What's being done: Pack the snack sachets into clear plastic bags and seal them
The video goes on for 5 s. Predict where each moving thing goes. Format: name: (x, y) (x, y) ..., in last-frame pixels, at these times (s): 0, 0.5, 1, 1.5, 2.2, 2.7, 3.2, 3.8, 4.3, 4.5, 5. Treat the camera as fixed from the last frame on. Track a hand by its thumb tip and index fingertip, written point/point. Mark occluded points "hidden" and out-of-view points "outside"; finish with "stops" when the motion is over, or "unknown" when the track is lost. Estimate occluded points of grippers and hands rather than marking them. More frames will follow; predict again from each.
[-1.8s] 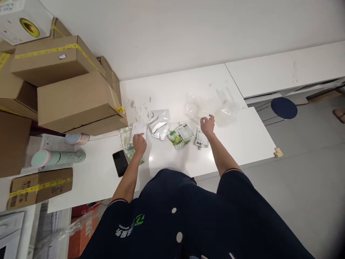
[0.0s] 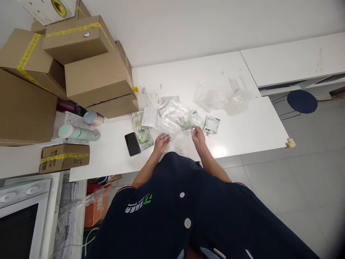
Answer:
green and white snack sachet: (211, 125) (211, 124) (211, 127) (202, 126) (173, 147) (176, 148) (172, 137) (174, 144) (175, 140) (175, 143) (175, 144)
clear plastic bag: (178, 119) (179, 135) (183, 132) (182, 138) (175, 138) (176, 137) (173, 129) (173, 137) (175, 140) (180, 141) (178, 138)
left hand: (168, 136)/(166, 134) (167, 139)/(170, 134) (166, 135)/(166, 135) (173, 154)/(179, 152) (170, 156)/(168, 155) (171, 152)/(173, 152) (167, 129)/(166, 131) (175, 152)/(175, 139) (171, 141)/(169, 134) (172, 146)/(170, 138) (171, 149)/(174, 142)
right hand: (194, 126)/(197, 128) (212, 131)/(210, 123) (214, 133)/(212, 131) (213, 121)/(209, 122) (177, 143)/(178, 138) (180, 153)/(179, 143) (183, 134)/(182, 127) (180, 145)/(176, 142) (184, 135)/(184, 133) (191, 145)/(192, 151) (186, 133)/(185, 134)

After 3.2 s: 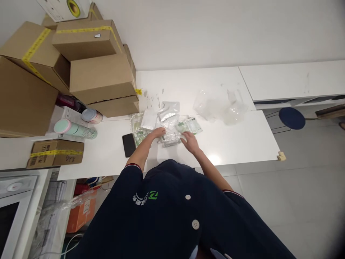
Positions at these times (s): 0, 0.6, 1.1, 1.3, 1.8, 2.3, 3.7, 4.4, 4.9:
green and white snack sachet: (170, 142) (172, 148) (173, 144) (173, 148) (173, 148) (169, 151) (152, 139) (154, 143) (154, 143)
clear plastic bag: (171, 133) (171, 140) (174, 143) (179, 145) (178, 142) (172, 148) (153, 138) (154, 143) (154, 143)
clear plastic bag: hidden (217, 110) (217, 110) (217, 110) (217, 110) (217, 110) (217, 110) (204, 129) (202, 134)
left hand: (166, 133)/(165, 135) (172, 156)/(173, 144) (168, 146)/(168, 138) (169, 150)/(168, 142) (169, 153)/(172, 146) (168, 155)/(173, 143) (163, 143)/(164, 141) (167, 127)/(166, 122) (169, 121)/(171, 122)
right hand: (181, 139)/(181, 133) (178, 150)/(173, 147) (182, 141)/(182, 138) (188, 151)/(189, 157) (184, 138)/(183, 140) (180, 136)/(183, 132) (207, 125)/(207, 126) (216, 134)/(214, 139) (220, 132)/(218, 128)

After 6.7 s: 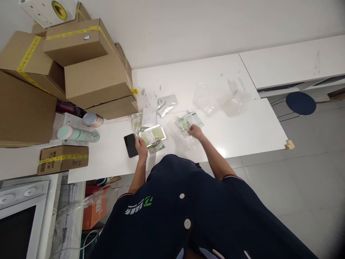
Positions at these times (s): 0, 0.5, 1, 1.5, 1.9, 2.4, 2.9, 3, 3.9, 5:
silver and pale green sachet: (153, 135) (134, 131) (169, 139) (172, 144) (173, 144) (167, 135) (165, 135) (168, 137) (174, 136) (174, 144)
clear plastic bag: (182, 132) (169, 121) (169, 131) (169, 133) (170, 133) (167, 129) (167, 128) (169, 128) (174, 134) (175, 138)
left hand: (141, 138)/(143, 141) (121, 139)/(125, 142) (158, 138)/(160, 140) (167, 147)/(166, 151) (171, 153)/(171, 145) (162, 136)/(161, 140) (161, 136)/(159, 140) (165, 141)/(161, 137) (173, 135)/(169, 127) (175, 140)/(175, 139)
right hand: (190, 132)/(189, 130) (176, 136)/(171, 135) (183, 146)/(180, 145) (185, 146)/(180, 141) (186, 144)/(180, 141) (174, 128)/(169, 124) (177, 135)/(171, 132) (179, 139)/(174, 136) (178, 130)/(177, 127) (183, 129)/(181, 132)

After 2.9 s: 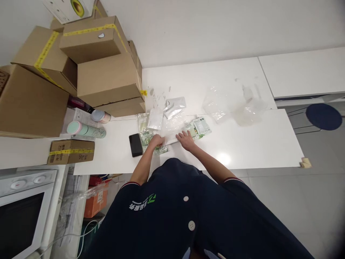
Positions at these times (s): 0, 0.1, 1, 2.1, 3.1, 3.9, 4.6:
silver and pale green sachet: (171, 138) (173, 141) (179, 139) (179, 150) (173, 150) (170, 144) (171, 142)
clear plastic bag: (174, 131) (175, 132) (180, 137) (181, 144) (173, 150) (170, 144) (171, 142)
left hand: (167, 139)/(164, 142) (170, 145)/(166, 140) (178, 139)/(175, 130) (180, 146)/(181, 145) (176, 145)/(177, 144) (176, 141)/(177, 142) (173, 114)/(171, 112)
right hand: (182, 140)/(177, 136) (184, 144)/(180, 141) (185, 135)/(184, 131) (190, 135)/(187, 137) (174, 149)/(177, 153) (202, 151)/(202, 152) (222, 124)/(219, 119)

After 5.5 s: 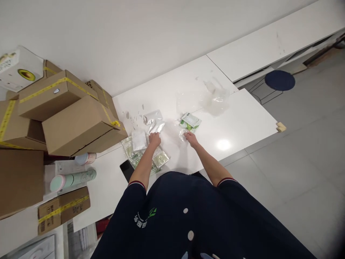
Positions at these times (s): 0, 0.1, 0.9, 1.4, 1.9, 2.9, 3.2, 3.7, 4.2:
silver and pale green sachet: (156, 127) (156, 126) (158, 130) (158, 130) (158, 130) (157, 125) (183, 145) (185, 147) (187, 148)
clear plastic bag: (176, 134) (176, 129) (180, 141) (176, 139) (178, 136) (176, 135) (179, 136) stops
left hand: (160, 137)/(160, 134) (162, 137)/(163, 133) (183, 146)/(181, 137) (158, 138)/(162, 135) (165, 137)/(169, 139) (153, 133)/(152, 129) (176, 150)/(177, 143) (182, 157)/(177, 146) (177, 154)/(180, 148)
right hand: (183, 132)/(185, 135) (185, 132)/(187, 135) (189, 142)/(198, 141) (191, 143)/(190, 144) (184, 144)/(184, 139) (189, 140)/(189, 143) (190, 141)/(190, 144) (191, 146)/(192, 147) (197, 152)/(192, 143)

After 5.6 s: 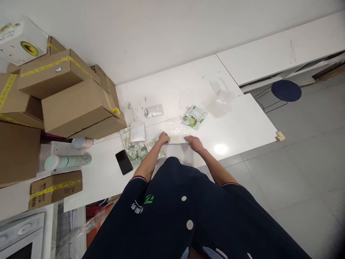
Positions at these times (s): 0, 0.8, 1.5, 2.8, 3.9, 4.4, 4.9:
silver and pale green sachet: (177, 139) (174, 133) (174, 137) (177, 153) (173, 150) (162, 136) (154, 126)
clear plastic bag: (177, 132) (174, 132) (174, 138) (177, 151) (173, 150) (162, 137) (153, 126)
left hand: (169, 139)/(168, 136) (167, 135)/(166, 138) (175, 138)/(172, 134) (170, 140)/(173, 144) (169, 144)/(165, 146) unknown
right hand: (190, 143)/(184, 138) (181, 130)/(183, 131) (181, 131)/(183, 132) unknown

